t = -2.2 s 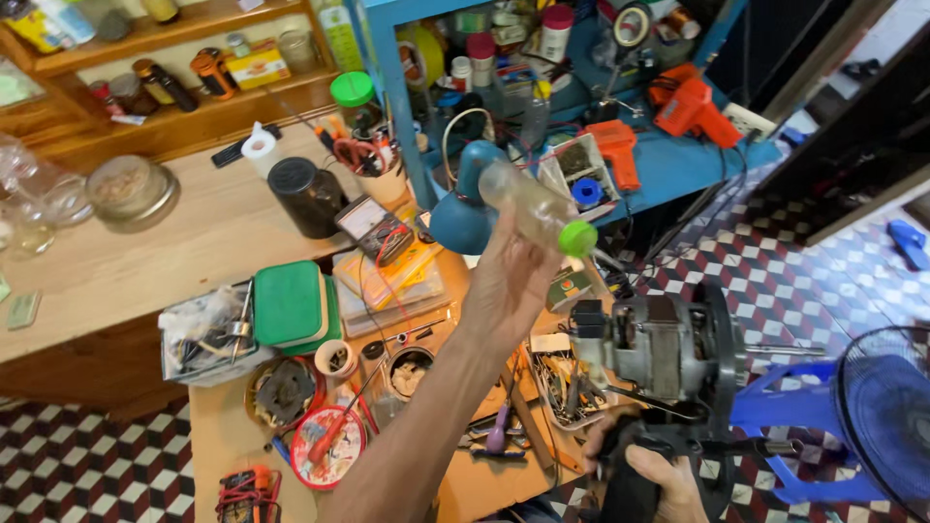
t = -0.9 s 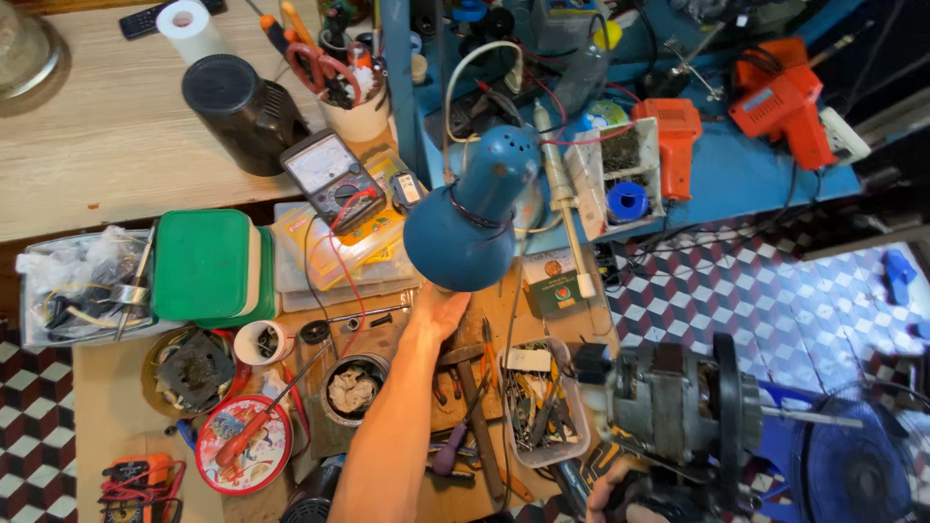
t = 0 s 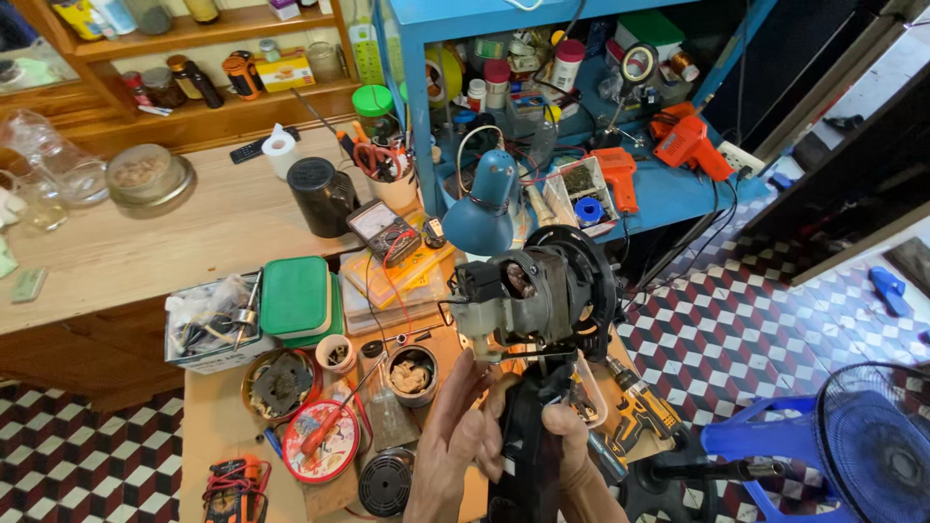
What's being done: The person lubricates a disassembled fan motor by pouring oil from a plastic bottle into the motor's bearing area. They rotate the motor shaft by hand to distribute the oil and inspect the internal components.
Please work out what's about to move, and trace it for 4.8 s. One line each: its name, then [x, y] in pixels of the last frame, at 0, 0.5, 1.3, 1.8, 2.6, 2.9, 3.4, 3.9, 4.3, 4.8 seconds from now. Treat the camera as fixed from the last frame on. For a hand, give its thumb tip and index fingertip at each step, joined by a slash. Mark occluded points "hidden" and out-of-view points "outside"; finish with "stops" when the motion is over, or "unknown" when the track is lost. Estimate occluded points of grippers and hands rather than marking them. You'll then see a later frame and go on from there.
fan motor with black neck housing: [538, 312] [417, 315] [460, 293] [442, 287] [413, 294] [424, 280] [407, 335] [392, 360] [400, 367] [412, 364]
left hand: [471, 409]/[460, 359] [490, 510]/[373, 451] [510, 452]/[407, 409] [525, 433]/[437, 382] [485, 424]/[386, 393] [463, 493]/[375, 430] outside outside outside outside
right hand: [557, 410]/[497, 426] [443, 485]/[401, 437] [441, 400]/[439, 374] [422, 379]/[433, 367] [385, 397]/[392, 375] [430, 406]/[405, 362] [422, 478]/[349, 480] [403, 451]/[322, 469] [415, 438]/[339, 476] [415, 459]/[365, 478]

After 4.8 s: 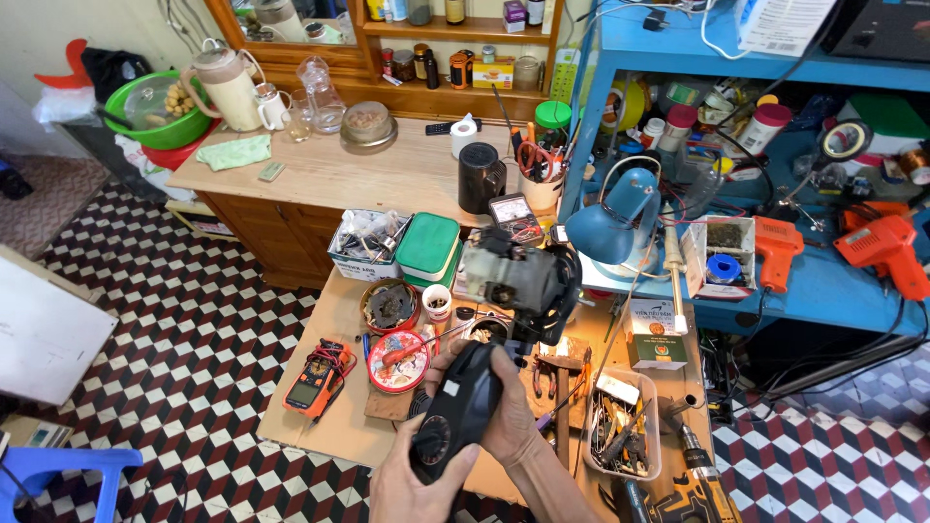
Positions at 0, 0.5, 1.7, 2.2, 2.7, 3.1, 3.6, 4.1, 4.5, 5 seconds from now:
fan motor with black neck housing: [520, 291] [520, 305] [574, 364] [569, 330] [571, 328] [571, 330] [601, 371] [595, 364] [647, 402] [688, 451]
left hand: [475, 451]/[430, 414] [506, 453]/[506, 440] [525, 388]/[521, 379] [563, 326]/[547, 297] [567, 319]/[555, 296] [569, 322]/[561, 300] [451, 280]/[448, 274] [489, 342]/[487, 338] [492, 337]/[489, 336] [530, 339]/[525, 345]
right hand: [498, 348]/[456, 349] [487, 372]/[497, 390] [560, 412]/[579, 414] [558, 379]/[579, 387] [559, 376]/[584, 387] [556, 379]/[570, 388] [568, 409]/[586, 433] [560, 396]/[578, 425] [599, 434]/[619, 464] [625, 471]/[638, 505]

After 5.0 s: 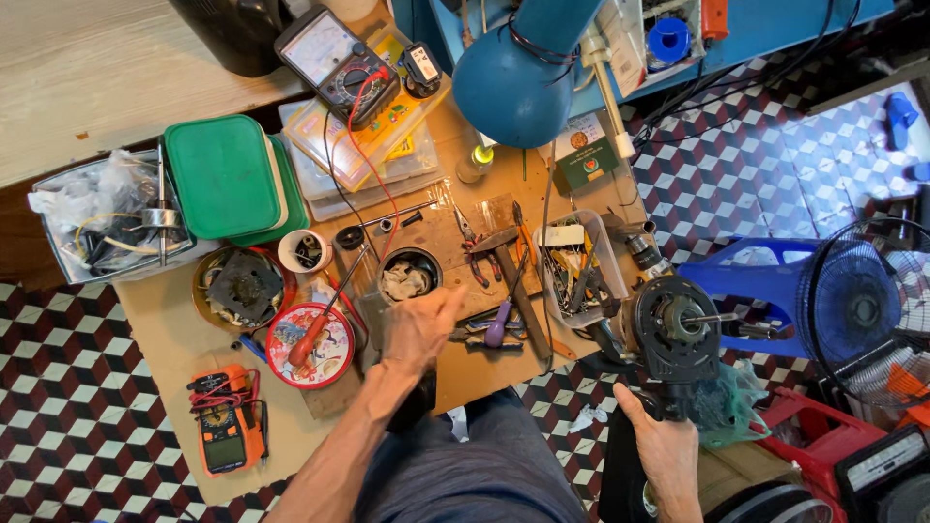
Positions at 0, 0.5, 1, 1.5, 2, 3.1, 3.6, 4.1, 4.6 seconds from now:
fan motor with black neck housing: [671, 331] [669, 329] [719, 328] [722, 310] [707, 307] [605, 290] [592, 284] [594, 287] [612, 293]
crumpled stained white rag: hidden hidden hidden [599, 277] [562, 270] [650, 303] [641, 295] [642, 292] [645, 331]
left hand: [461, 296]/[456, 300] [559, 297]/[565, 293] [574, 262]/[561, 263] [594, 278]/[583, 278] [537, 283]/[539, 263] [664, 351]/[673, 309] [662, 355]/[656, 295] [662, 348]/[655, 292] [648, 374]/[662, 335]
right hand: [622, 391]/[636, 402] [636, 393]/[650, 403] [699, 389]/[702, 391] [703, 374]/[705, 384] [689, 373]/[689, 382] [636, 364]/[641, 341] [638, 365]/[645, 341] [645, 378]/[651, 344] [634, 374]/[649, 346]

